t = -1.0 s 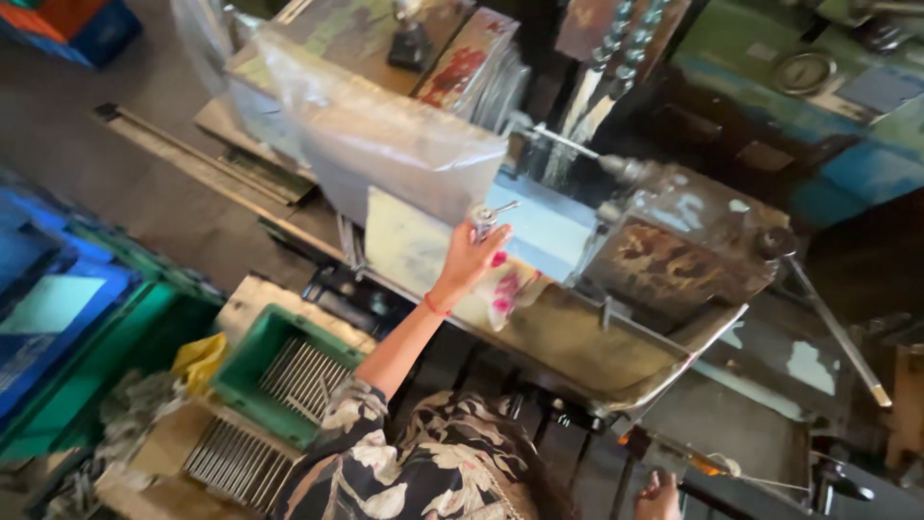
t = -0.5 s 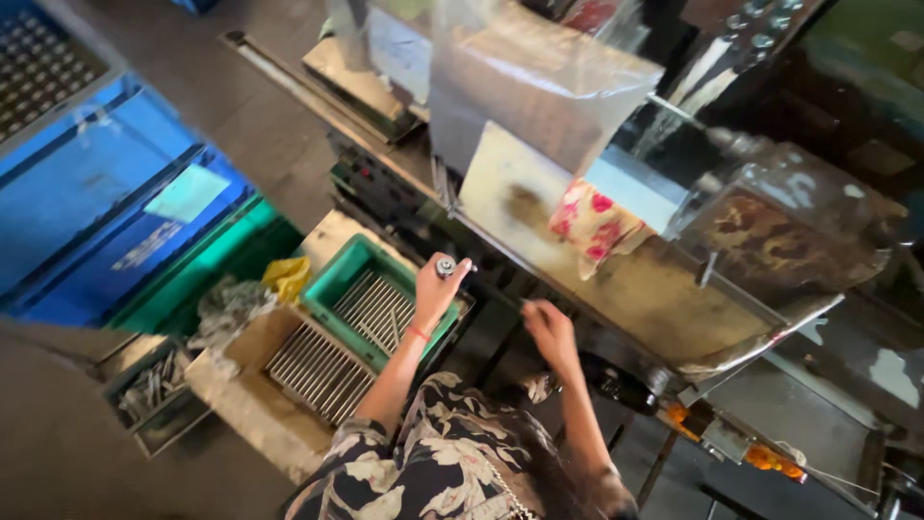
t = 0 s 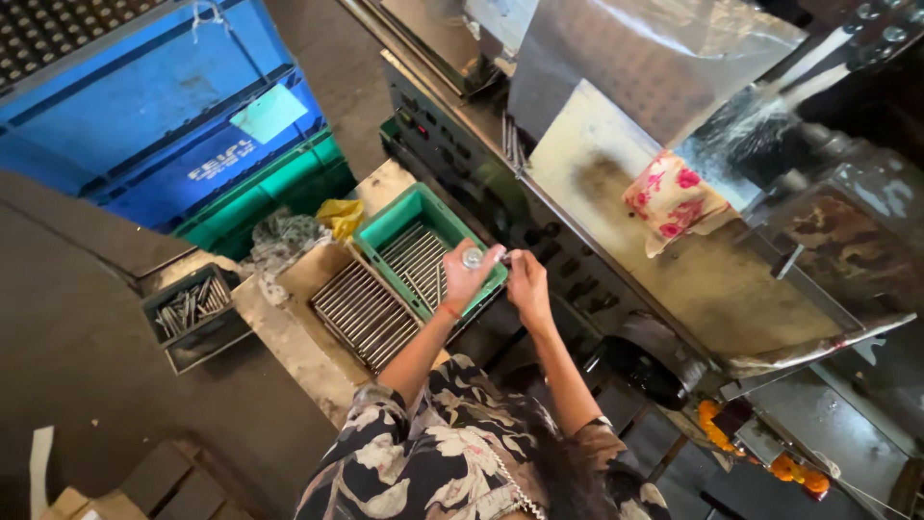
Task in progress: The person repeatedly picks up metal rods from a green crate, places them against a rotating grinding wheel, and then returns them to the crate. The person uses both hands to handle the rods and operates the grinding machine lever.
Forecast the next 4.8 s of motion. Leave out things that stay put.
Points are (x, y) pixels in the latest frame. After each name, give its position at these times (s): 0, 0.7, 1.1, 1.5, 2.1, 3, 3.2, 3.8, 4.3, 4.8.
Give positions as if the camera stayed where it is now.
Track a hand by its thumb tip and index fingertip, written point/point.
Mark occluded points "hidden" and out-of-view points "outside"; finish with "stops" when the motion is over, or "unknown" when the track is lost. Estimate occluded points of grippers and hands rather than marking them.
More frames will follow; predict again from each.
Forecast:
metal ring clamp with screw handle: (475, 259) (469, 234) (546, 261) (577, 332) (551, 316) (536, 315) (531, 322) (527, 329) (528, 283) (557, 298)
steel rod: hidden hidden hidden hidden hidden hidden hidden (397, 318) (509, 305) (518, 334)
left hand: (500, 244)/(477, 260) (483, 238)/(480, 245) (454, 266)/(449, 268) (432, 252)/(424, 225) (483, 259)/(484, 264) (393, 323)/(391, 321) (392, 327)/(390, 321) (412, 316)/(411, 302) (513, 292)/(521, 266) (550, 313)/(555, 287)
right hand: (515, 250)/(507, 266) (492, 228)/(492, 225) (569, 275)/(570, 272) (595, 348)/(594, 347) (571, 327)/(574, 324) (556, 329)/(557, 325) (551, 338)/(552, 332) (547, 345)/(549, 338) (557, 305)/(553, 296) (586, 327)/(584, 317)

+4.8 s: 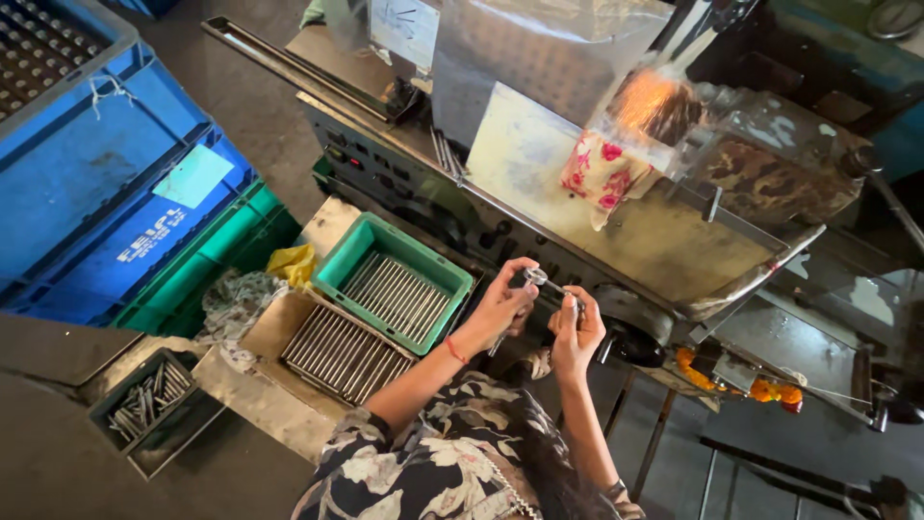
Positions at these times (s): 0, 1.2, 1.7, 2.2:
metal ring clamp with screw handle: (537, 277) (576, 259) (601, 253) (623, 227)
steel rod: (510, 321) (555, 285) (564, 282) (590, 258)
left hand: (535, 293)/(533, 268) (605, 266)/(592, 263) (621, 262)/(612, 262) (648, 227)/(635, 229)
right hand: (570, 297)/(566, 289) (602, 285)/(610, 274) (615, 298)/(603, 299) (643, 258)/(629, 281)

